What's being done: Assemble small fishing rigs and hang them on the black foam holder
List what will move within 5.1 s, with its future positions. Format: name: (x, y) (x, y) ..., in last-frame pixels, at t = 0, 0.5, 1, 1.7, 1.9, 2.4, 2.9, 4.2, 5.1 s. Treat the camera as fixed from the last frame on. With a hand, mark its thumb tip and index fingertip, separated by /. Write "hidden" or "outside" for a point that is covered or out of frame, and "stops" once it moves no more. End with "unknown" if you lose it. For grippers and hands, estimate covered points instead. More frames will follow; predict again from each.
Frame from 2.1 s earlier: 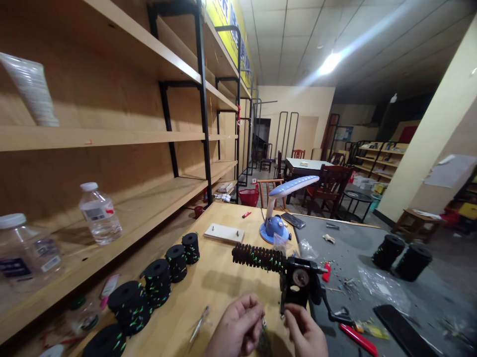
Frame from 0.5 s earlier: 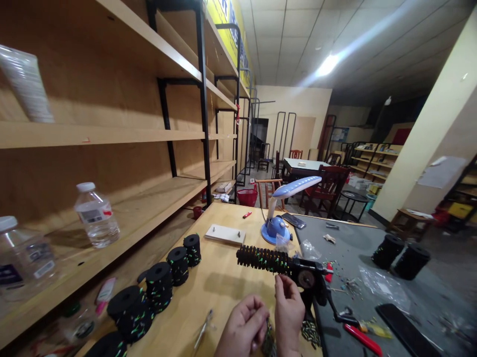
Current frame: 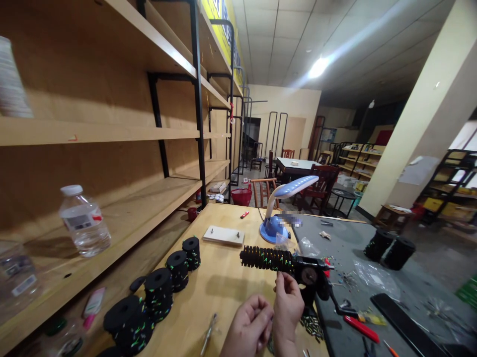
left hand: (275, 302)/(269, 317) (270, 299)/(264, 313) (270, 299)/(264, 314) (267, 296)/(263, 310) (266, 297)/(261, 310) (265, 296)/(260, 309) (263, 295)/(258, 308) unknown
right hand: (280, 272)/(279, 275) (283, 276)/(283, 279) (281, 273)/(282, 273) (286, 271)/(288, 273) (285, 269)/(287, 272) (284, 270)/(286, 272) (283, 269)/(284, 273) (295, 273)/(295, 280) (282, 276)/(281, 278)

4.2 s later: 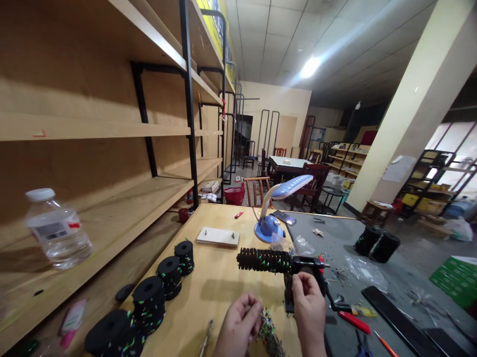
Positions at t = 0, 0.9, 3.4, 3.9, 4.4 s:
right hand: (292, 273)/(293, 280) (279, 277)/(278, 279) unknown

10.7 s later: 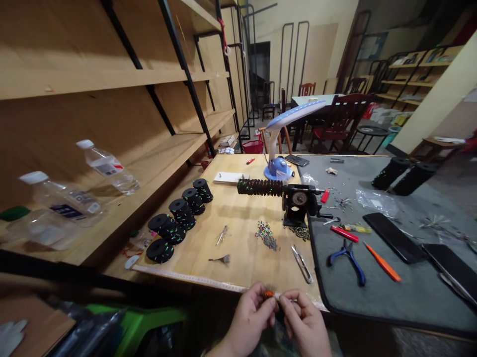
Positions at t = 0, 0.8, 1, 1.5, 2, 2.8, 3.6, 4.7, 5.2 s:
left hand: (280, 296)/(274, 302) (282, 296)/(276, 300) (281, 293)/(274, 298) (277, 289)/(272, 295) (274, 292)/(273, 298) (268, 294)/(267, 300) (268, 298)/(268, 303) (272, 303)/(274, 309) (272, 305)/(272, 311)
right hand: (281, 296)/(280, 305) (281, 291)/(280, 303) (280, 291)/(280, 306) (282, 293)/(282, 308) (277, 291)/(280, 309) (280, 308)/(281, 289) (282, 312)/(283, 291) (275, 301)/(271, 304) (282, 291)/(281, 304)

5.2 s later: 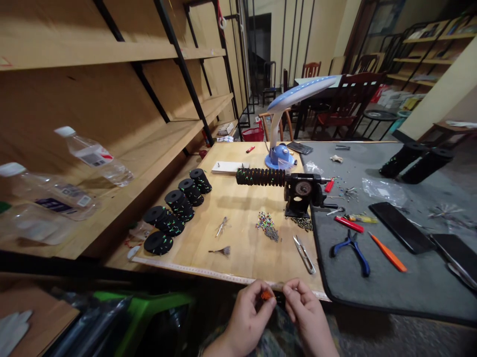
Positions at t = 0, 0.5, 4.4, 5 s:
orange-wrapped bundle of fishing hooks: (268, 294) (265, 296) (239, 207) (239, 207)
left hand: (274, 297)/(273, 303) (276, 302)/(276, 306) (253, 258)/(250, 258) (278, 290)/(270, 295)

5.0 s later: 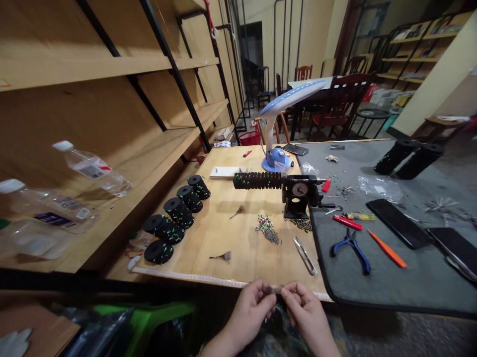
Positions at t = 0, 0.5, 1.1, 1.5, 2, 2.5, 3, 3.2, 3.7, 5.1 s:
left hand: (280, 293)/(272, 299) (283, 297)/(275, 302) (281, 286)/(274, 295) (278, 286)/(273, 296) (274, 287)/(272, 296) (276, 287)/(274, 298) (275, 293)/(278, 301) (276, 294)/(281, 300) (279, 295)/(280, 305) (266, 274)/(272, 280)
right hand: (282, 286)/(283, 298) (276, 287)/(276, 296) (281, 287)/(281, 299) (286, 286)/(286, 299) (277, 294)/(281, 309) (277, 291)/(282, 307) (281, 288)/(283, 302) (281, 289)/(282, 299) (285, 284)/(284, 293) (284, 303)/(290, 314)

